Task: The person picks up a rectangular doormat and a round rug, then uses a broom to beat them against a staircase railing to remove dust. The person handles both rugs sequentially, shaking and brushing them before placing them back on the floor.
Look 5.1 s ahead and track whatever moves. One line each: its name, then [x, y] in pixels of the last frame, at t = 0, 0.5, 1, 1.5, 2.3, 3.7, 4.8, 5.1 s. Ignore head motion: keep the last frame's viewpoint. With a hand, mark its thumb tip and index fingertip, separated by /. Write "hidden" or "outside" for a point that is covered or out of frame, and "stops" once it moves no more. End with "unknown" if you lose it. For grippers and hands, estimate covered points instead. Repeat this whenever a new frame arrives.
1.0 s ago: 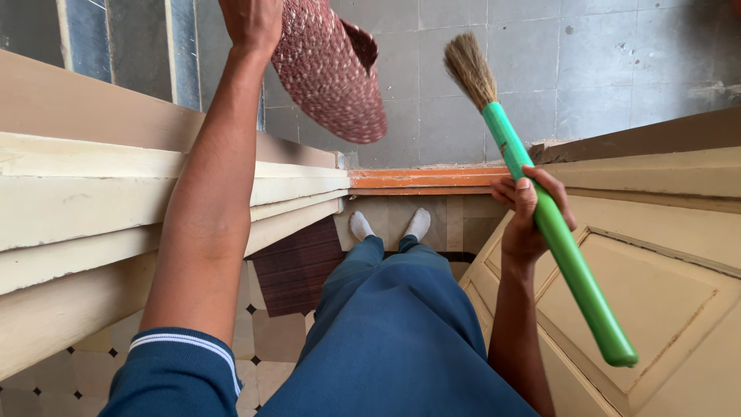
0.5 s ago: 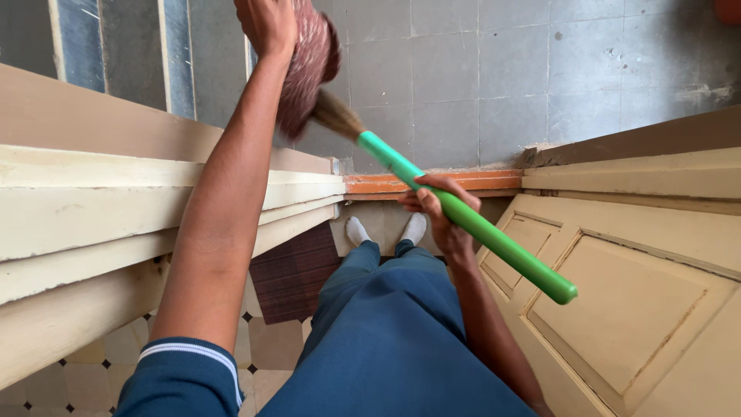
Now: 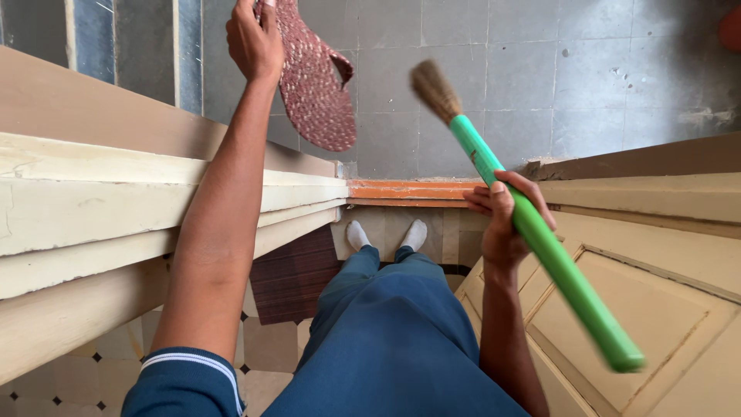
round maroon braided rug: [313, 75] [319, 79] [315, 76] [334, 76] [385, 134] [417, 257] [399, 266] [403, 279]
green-handled grass broom: [507, 197] [462, 194] [443, 206] [474, 213] [453, 261] outside outside outside
left hand: [271, 1]/outside [294, 22]/[284, 24] [288, 38]/[280, 38] [300, 45]/[293, 40] [372, 118]/[369, 117] [393, 288]/[387, 284] [338, 315]/[343, 307] [294, 335]/[308, 335]
right hand: [500, 184]/[498, 172] [462, 189]/[455, 177] [441, 200]/[434, 191] [461, 200]/[461, 190] [453, 262]/[451, 250] outside outside outside

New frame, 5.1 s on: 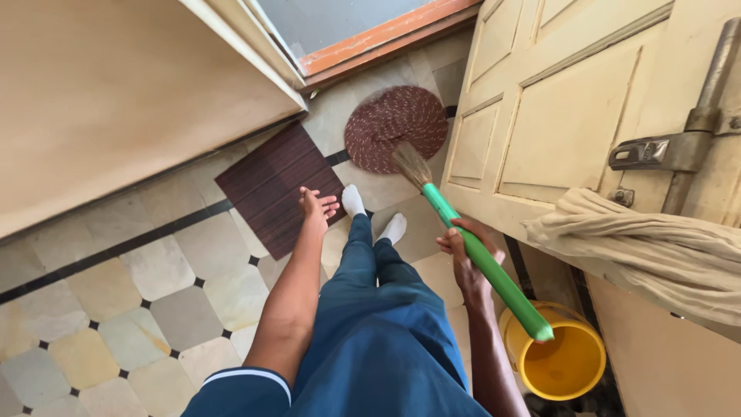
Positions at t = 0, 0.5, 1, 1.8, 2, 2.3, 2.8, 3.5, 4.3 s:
green-handled grass broom: [454, 224] [423, 221] [393, 228] [383, 276] [400, 288] [426, 290] [471, 293] [448, 295] [445, 271]
left hand: [302, 187]/[318, 191] [324, 223]/[329, 220] [392, 246]/[396, 212] [376, 304]/[390, 295] [372, 313]/[399, 298] [353, 296]/[364, 281] [340, 282]/[344, 271] [315, 288]/[319, 280] [322, 258]/[325, 251]
right hand: [454, 230]/[454, 220] [416, 226]/[420, 217] [391, 232]/[393, 210] [399, 267]/[382, 267] [409, 277]/[396, 279] [420, 288]/[420, 292] [458, 293]/[461, 298] [435, 295]/[437, 302] [420, 283]/[429, 279]

